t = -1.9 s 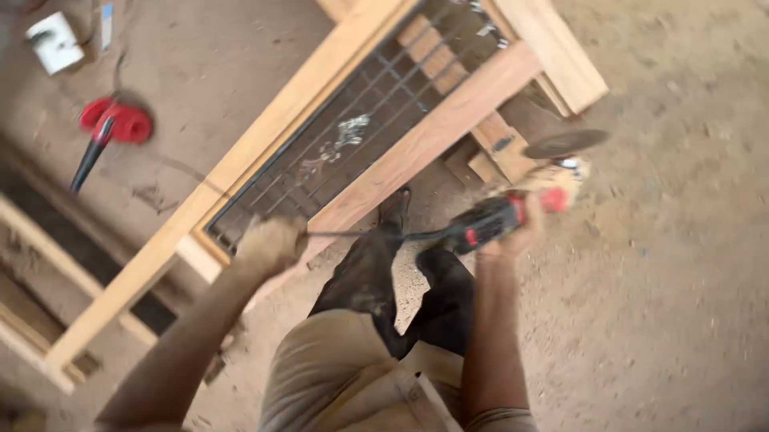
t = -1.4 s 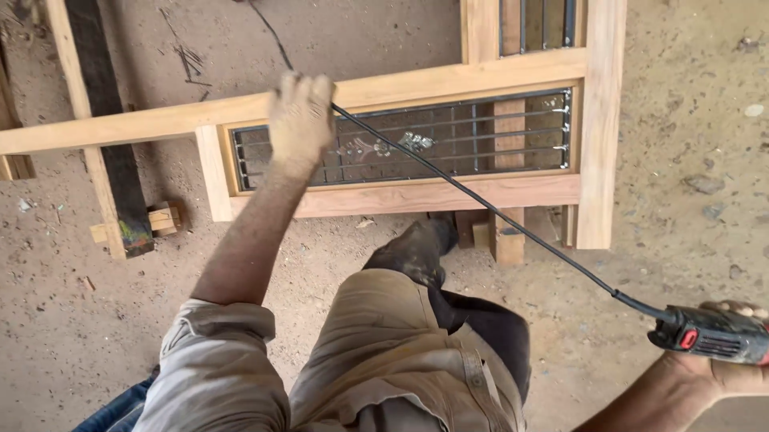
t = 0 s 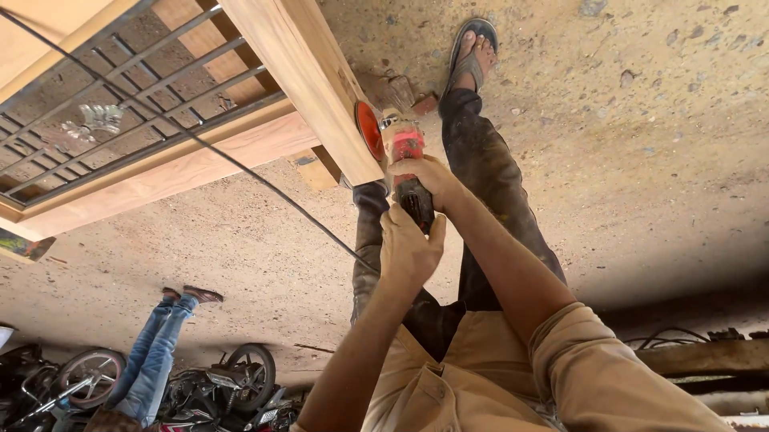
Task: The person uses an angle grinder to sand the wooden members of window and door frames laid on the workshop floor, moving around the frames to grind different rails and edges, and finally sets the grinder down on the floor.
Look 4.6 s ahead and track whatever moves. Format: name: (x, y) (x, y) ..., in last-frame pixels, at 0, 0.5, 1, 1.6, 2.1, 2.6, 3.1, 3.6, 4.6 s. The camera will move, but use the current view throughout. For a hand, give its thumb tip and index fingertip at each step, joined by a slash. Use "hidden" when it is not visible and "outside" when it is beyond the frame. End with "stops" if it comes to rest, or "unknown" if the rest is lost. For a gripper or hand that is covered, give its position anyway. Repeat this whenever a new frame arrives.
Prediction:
red and black angle grinder: (405, 156) (397, 142) (394, 131) (383, 111) (386, 139) outside outside outside outside
left hand: (442, 222)/(396, 198) (437, 196)/(410, 206) (431, 185)/(404, 192) (423, 177)/(395, 186) (423, 203)/(397, 208) (377, 81)/(339, 94) (353, 60)/(322, 85) (361, 56)/(325, 78) outside
right hand: (395, 166)/(394, 167) (387, 162)/(388, 161) (383, 150)/(385, 148) (374, 140)/(374, 136) (371, 156)/(373, 152) (304, 8)/(307, 12) (287, 4)/(295, 3) (291, 8)/(298, 9) outside

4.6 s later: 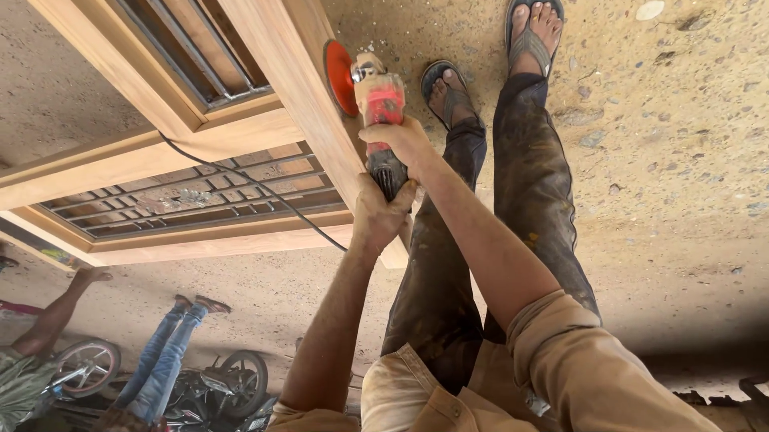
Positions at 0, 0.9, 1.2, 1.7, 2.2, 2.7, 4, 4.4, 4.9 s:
red and black angle grinder: (380, 115) (360, 86) (324, 7) outside hidden hidden hidden hidden hidden
left hand: (413, 186)/(383, 189) (400, 169)/(366, 170) (365, 107)/(328, 108) outside unknown
right hand: (366, 137)/(369, 133) (343, 105)/(345, 96) (310, 30)/(319, 41) outside unknown

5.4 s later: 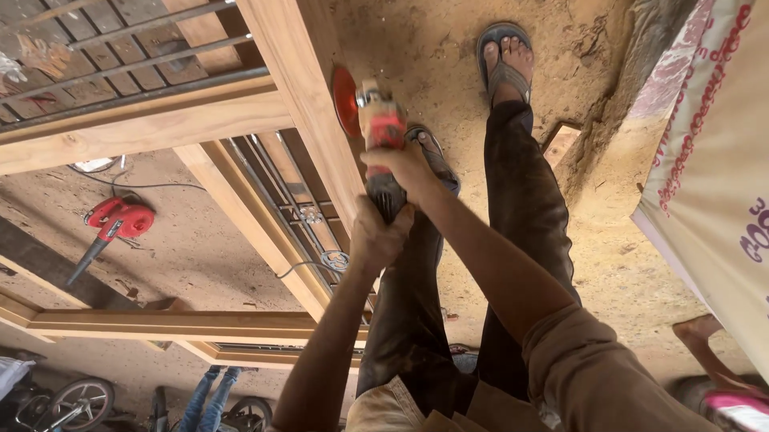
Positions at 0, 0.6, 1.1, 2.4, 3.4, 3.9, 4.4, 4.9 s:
red and black angle grinder: (383, 137) (368, 110) outside outside outside hidden hidden hidden
left hand: (410, 208)/(378, 211) (401, 185)/(366, 186) outside/(302, 1) outside (259, 135)/outside unknown
right hand: (365, 157)/(369, 152) (353, 124)/(357, 128) outside outside outside unknown

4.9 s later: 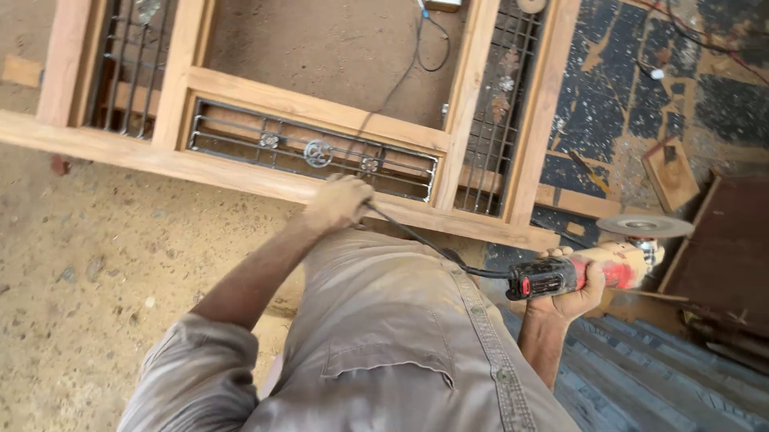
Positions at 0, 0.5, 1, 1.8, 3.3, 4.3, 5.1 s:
red and black angle grinder: (589, 270) (587, 243) (551, 188) outside outside outside outside
left hand: (364, 208)/(365, 204) (492, 263)/(489, 239) (479, 256)/(477, 228) (378, 107)/(384, 99) outside outside outside
right hand: (605, 265)/(578, 249) (591, 237)/(563, 224) (547, 187)/(527, 184) outside outside outside outside

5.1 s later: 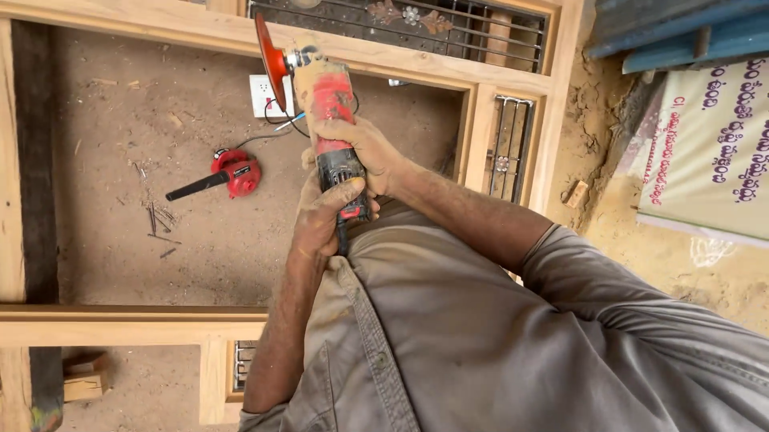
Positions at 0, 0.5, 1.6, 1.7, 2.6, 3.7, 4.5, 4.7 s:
red and black angle grinder: (329, 122) (306, 129) (285, 181) (286, 175) (287, 166) (301, 173) (267, 206) hidden
left hand: (358, 181)/(359, 166) (348, 159)/(344, 156) (317, 212)/(288, 213) (315, 203)/(288, 204) (314, 175)/(305, 187) (331, 192)/(323, 197) (309, 362)/(306, 370) (331, 356)/(332, 360)
right hand: (325, 118)/(320, 121) (349, 127)/(338, 146) unknown

